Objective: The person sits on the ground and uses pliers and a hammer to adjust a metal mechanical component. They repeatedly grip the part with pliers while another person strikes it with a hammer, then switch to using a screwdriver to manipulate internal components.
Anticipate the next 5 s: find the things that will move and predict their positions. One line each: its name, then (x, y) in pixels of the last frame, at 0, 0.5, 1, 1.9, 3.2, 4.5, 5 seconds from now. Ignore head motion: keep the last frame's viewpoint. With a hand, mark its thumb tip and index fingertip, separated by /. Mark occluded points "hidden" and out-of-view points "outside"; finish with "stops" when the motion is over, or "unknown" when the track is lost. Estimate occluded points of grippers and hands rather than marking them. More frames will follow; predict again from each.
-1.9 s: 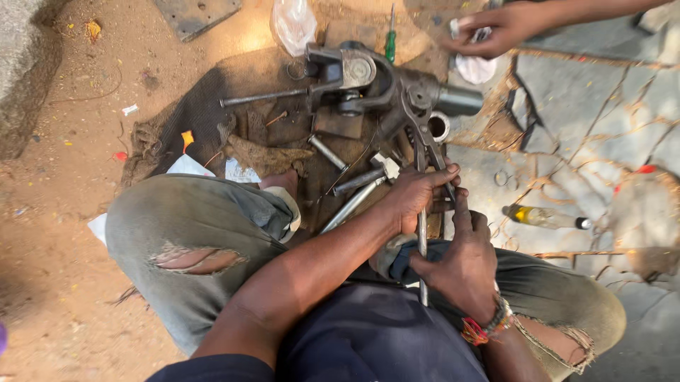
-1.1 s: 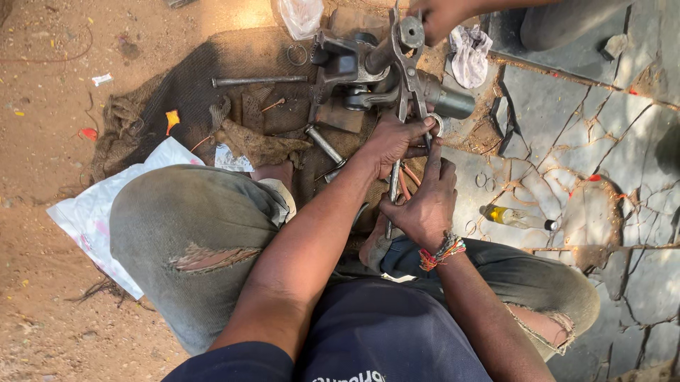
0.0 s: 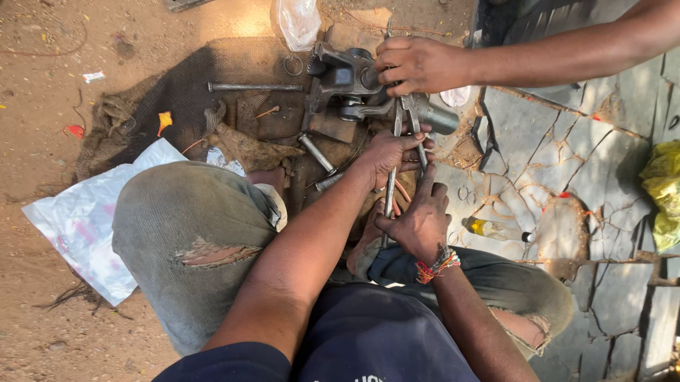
long metal tongs (pliers): (405, 131) (409, 125) (407, 124) (407, 131) (407, 125) (408, 119) (410, 117)
thick steel cylindrical punch: (376, 76) (396, 65) (390, 66) (379, 76) (393, 66) (390, 61) (391, 61)

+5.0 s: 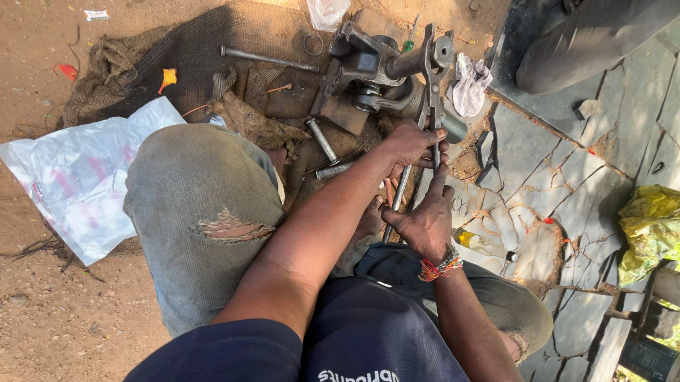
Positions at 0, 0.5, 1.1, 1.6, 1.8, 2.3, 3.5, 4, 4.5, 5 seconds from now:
long metal tongs (pliers): (427, 119) (426, 119) (426, 116) (424, 119) (425, 121) (423, 120) (409, 109) (405, 115) (412, 157) (383, 213)
thick steel cylindrical punch: (420, 59) (419, 59) (418, 59) (420, 59) (419, 61) (417, 62) (414, 56) (408, 56) (402, 80) (358, 151)
left hand: (442, 134)/(442, 135) (443, 132)/(444, 136) (446, 124)/(444, 132) (441, 130)/(440, 136) (441, 130)/(441, 138) (440, 130)/(440, 137) (419, 132)/(419, 132) (422, 103)/(392, 80) (429, 129)/(424, 112) (397, 182)/(382, 182)
right hand: (383, 214)/(451, 164) (381, 212)/(452, 163) (388, 211)/(455, 159) (380, 213)/(452, 166) (381, 214)/(452, 165) (381, 214)/(451, 166) (361, 204)/(427, 162) (360, 206)/(425, 160) (383, 235)/(421, 188) (387, 239)/(373, 235)

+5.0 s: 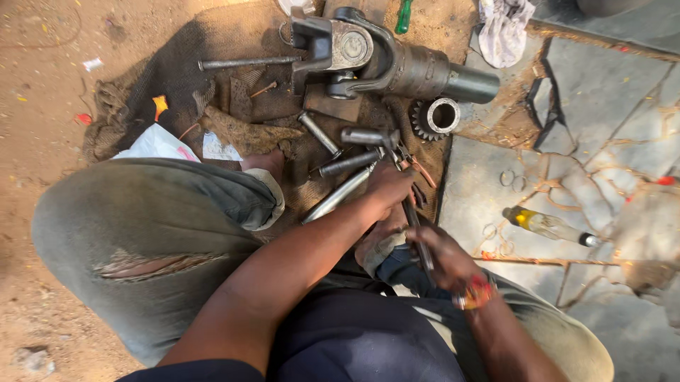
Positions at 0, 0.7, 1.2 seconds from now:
long metal tongs (pliers): (408, 202) (391, 187) (395, 183)
thick steel cylindrical punch: (368, 137) (351, 139) (349, 147)
left hand: (419, 164)/(406, 165) (323, 141)/(322, 132) (299, 173)/(291, 170)
right hand: (410, 234)/(404, 227) (401, 223)/(401, 199) (402, 207)/(410, 200)

